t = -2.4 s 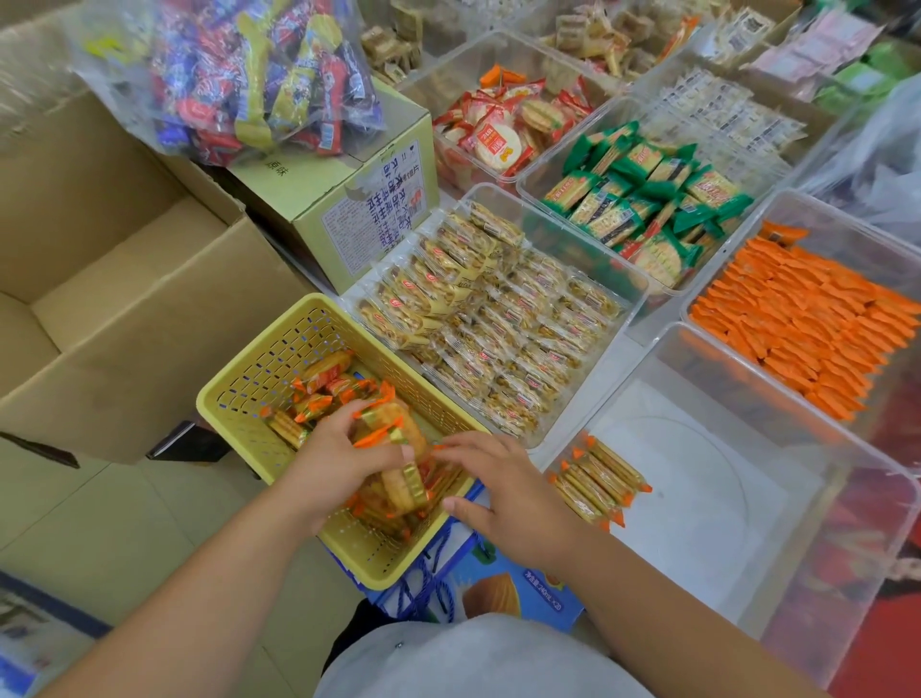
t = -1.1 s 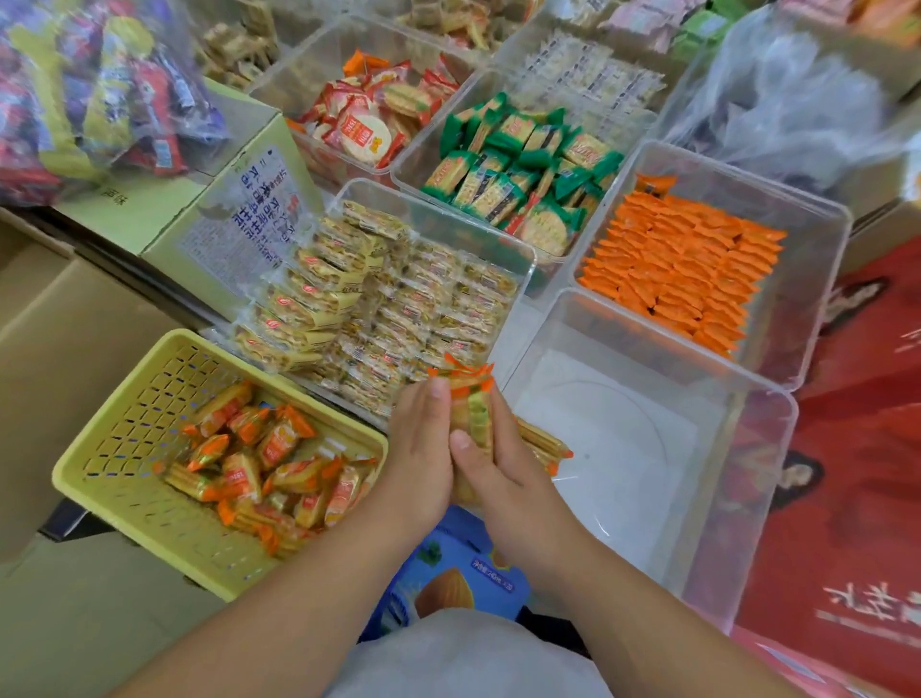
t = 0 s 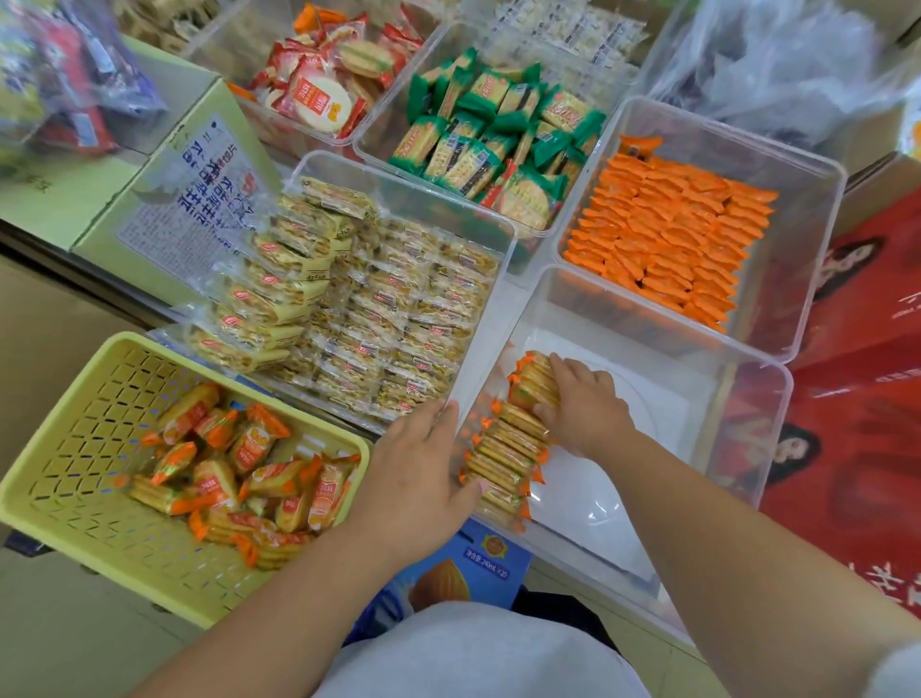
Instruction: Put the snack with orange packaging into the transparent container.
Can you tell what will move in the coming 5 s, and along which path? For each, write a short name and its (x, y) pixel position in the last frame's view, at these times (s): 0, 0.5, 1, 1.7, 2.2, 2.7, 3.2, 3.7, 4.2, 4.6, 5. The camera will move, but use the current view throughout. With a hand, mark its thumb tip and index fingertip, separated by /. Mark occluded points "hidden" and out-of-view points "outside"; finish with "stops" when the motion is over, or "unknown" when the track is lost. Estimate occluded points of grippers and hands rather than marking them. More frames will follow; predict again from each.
bunch of orange-ended snack packets: hidden hidden hidden hidden (246, 497) (258, 500) (275, 513) (224, 476) (374, 461) (482, 470) (510, 451)
left hand: (486, 470)/(450, 391) (487, 475)/(451, 391) (485, 484)/(471, 412) (261, 518)/(233, 434) (264, 546)/(250, 462) (255, 539)/(271, 482) (276, 557)/(296, 494) (249, 503)/(230, 441) (344, 464)/(364, 399) (469, 528)/(443, 407) (476, 475)/(462, 404)
right hand: (533, 401)/(555, 352) (528, 403)/(546, 354) (518, 401)/(549, 358) (322, 535)/(315, 495) (329, 531)/(316, 502) (330, 531)/(317, 501) (325, 531)/(315, 503) (308, 534)/(298, 455) (345, 480)/(414, 347) (483, 417)/(468, 413) (529, 415)/(512, 403)

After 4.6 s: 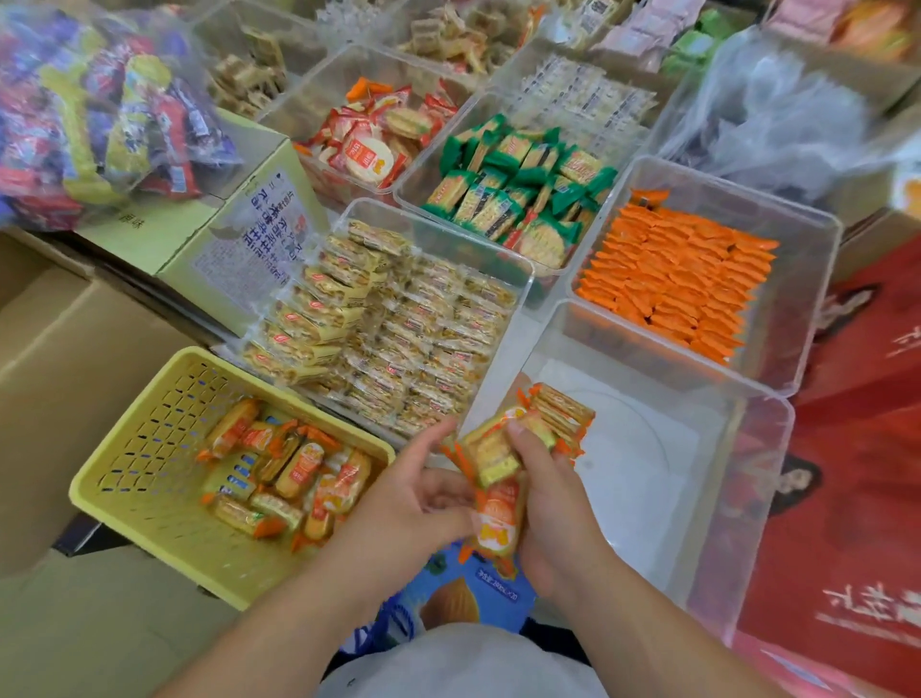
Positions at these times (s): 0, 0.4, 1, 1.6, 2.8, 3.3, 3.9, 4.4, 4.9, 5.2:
bunch of orange-ended snack packets: (497, 475) (520, 462) (529, 440) (605, 428) (597, 398) (603, 401) (588, 395) (562, 380) stops
left hand: (484, 523)/(464, 417) (491, 481)/(481, 416) (498, 405)/(533, 425) (592, 456)/(589, 407) (576, 436)/(589, 381) (572, 443)/(578, 380) (537, 436)/(540, 376) (518, 441)/(528, 371) (524, 424)/(532, 368) (530, 403)/(543, 351)
right hand: (499, 427)/(486, 426) (540, 430)/(526, 420) (527, 414)/(530, 409) (592, 413)/(620, 411) (580, 414)/(607, 371) (603, 410)/(644, 401) (598, 392)/(644, 390) (551, 375)/(589, 365) (524, 419)/(554, 383) (555, 406)/(596, 381)

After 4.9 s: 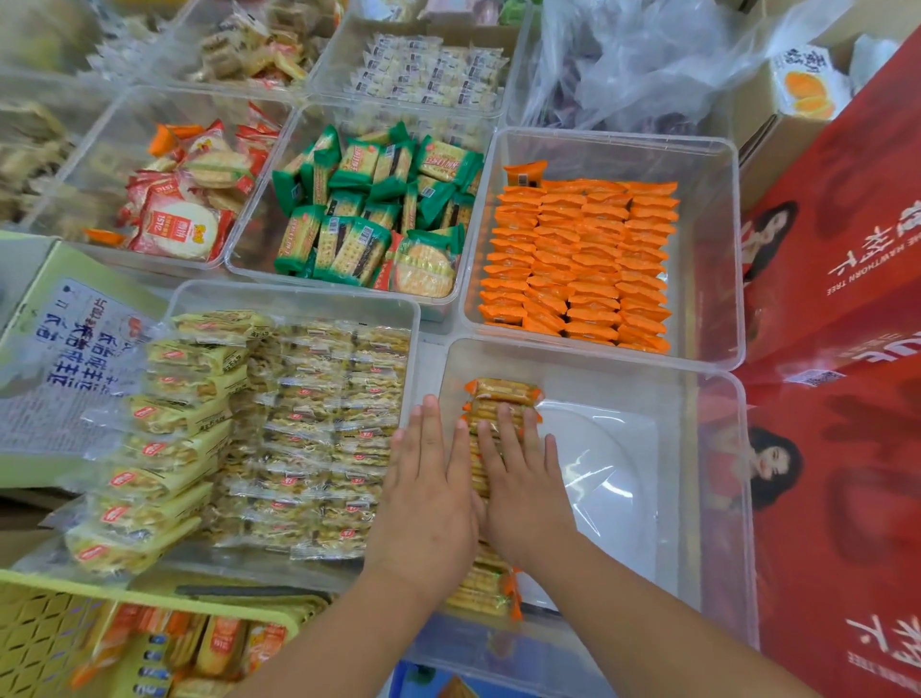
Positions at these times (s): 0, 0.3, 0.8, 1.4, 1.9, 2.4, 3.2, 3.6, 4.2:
bunch of orange-ended snack packets: hidden hidden hidden hidden hidden (202, 693) (217, 600) (217, 608) (23, 697)
left hand: (463, 493)/(450, 423) (459, 471)/(453, 405) (410, 621)/(417, 536) outside outside/(160, 671) outside (193, 629)/(193, 577) (204, 644)/(214, 569) (58, 680)/(63, 642)
right hand: (464, 479)/(487, 419) (492, 458)/(530, 407) (489, 528)/(487, 514) (432, 594)/(442, 518) outside outside/(278, 696) outside/(275, 688) outside/(278, 689) outside

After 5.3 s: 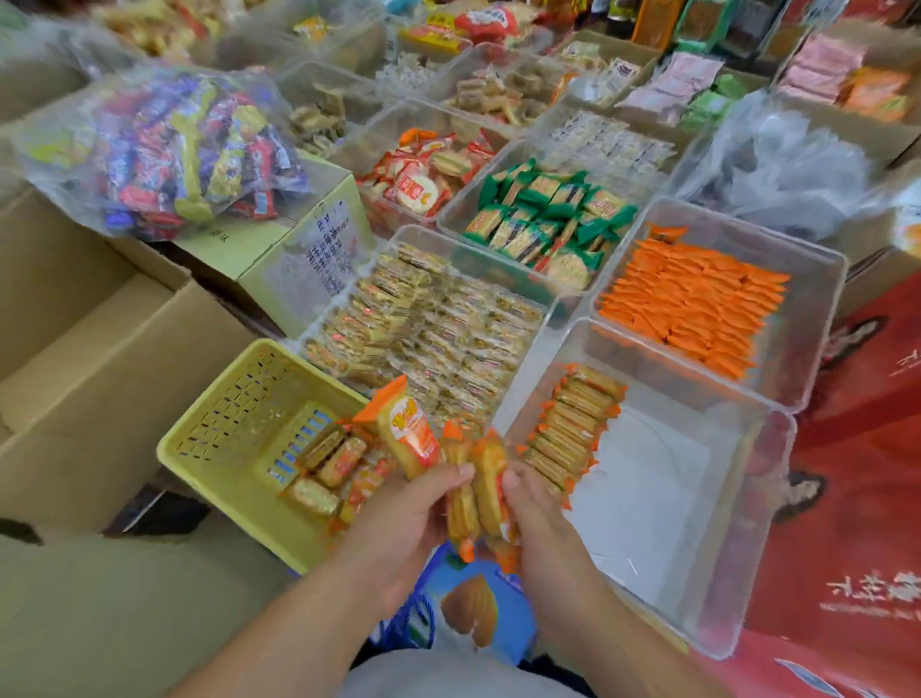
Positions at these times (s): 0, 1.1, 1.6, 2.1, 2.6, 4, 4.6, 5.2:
bunch of orange-ended snack packets: (453, 475) (608, 503) (596, 504) (587, 530) (574, 524) (594, 529) stops
bunch of orange-ended snack packets: hidden hidden hidden hidden hidden (351, 453) (353, 457) (323, 504)
left hand: (471, 473)/(483, 469) (589, 553)/(574, 569) (538, 514)/(485, 447) (528, 515)/(480, 446) (541, 524)/(480, 443) (359, 464)/(328, 421) (344, 476)/(341, 451) (309, 511)/(341, 467)
right hand: (495, 457)/(472, 470) (625, 483)/(569, 480) (591, 523)/(614, 485) (587, 555)/(594, 503) (571, 534)/(589, 491) (371, 514)/(397, 485) (366, 518)/(400, 478) (360, 521)/(394, 471)

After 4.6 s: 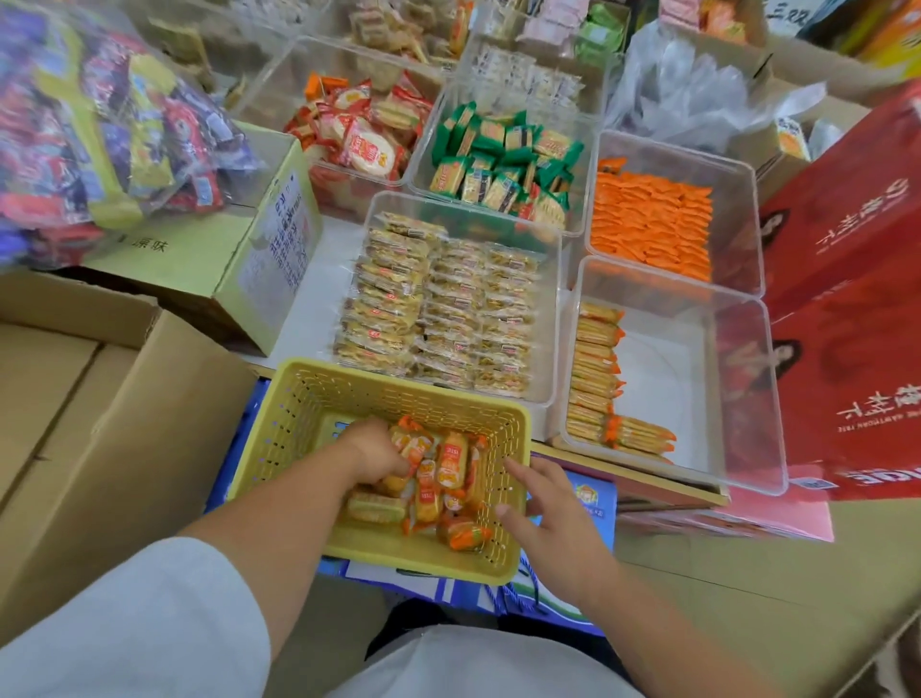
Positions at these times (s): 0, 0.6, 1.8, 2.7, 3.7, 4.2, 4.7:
bunch of orange-ended snack packets: (404, 455) (395, 511) (519, 453) (685, 440) (634, 386) (632, 393) (641, 388)
left hand: (406, 476)/(385, 453) (393, 523)/(389, 469) (554, 476)/(531, 445) (646, 414)/(659, 419) (632, 442)/(555, 394) (629, 444)/(554, 392) (611, 434)/(548, 391)
right hand: (497, 503)/(502, 454) (490, 507)/(498, 449) (547, 456)/(516, 431) (700, 421)/(673, 419) (629, 404)/(644, 364) (639, 402)/(638, 369) (646, 407)/(643, 390)

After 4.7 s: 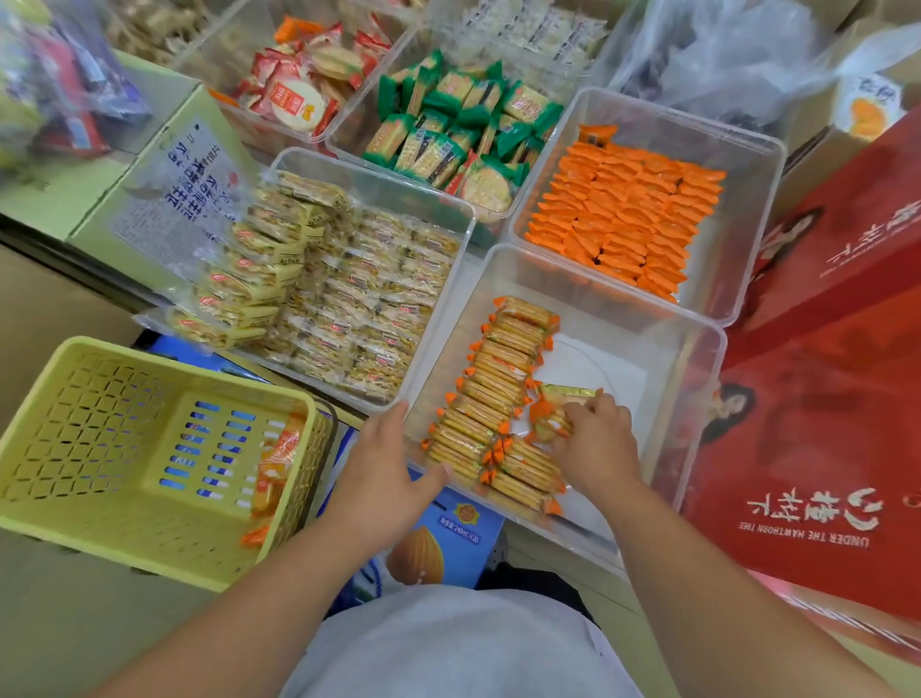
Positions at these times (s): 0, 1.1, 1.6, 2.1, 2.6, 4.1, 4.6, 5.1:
bunch of orange-ended snack packets: (555, 412) (552, 415) (547, 412) (548, 417) (539, 420) (526, 426) stops
bunch of orange-ended snack packets: (276, 468) (276, 468) (276, 468) (276, 468) (276, 468) hidden (296, 464) (301, 474)
left hand: (447, 459)/(402, 395) (446, 474)/(401, 394) (444, 474)/(403, 393) (445, 476)/(406, 394) (444, 475)/(403, 395) (304, 445)/(293, 459) (281, 435)/(258, 453) (312, 451)/(312, 473)
right hand: (552, 434)/(561, 415) (538, 412)/(545, 409) (557, 414)/(569, 368) (568, 413)/(564, 385) (540, 416)/(551, 387) (515, 418)/(547, 399) (273, 506)/(301, 439) (279, 514)/(304, 438)

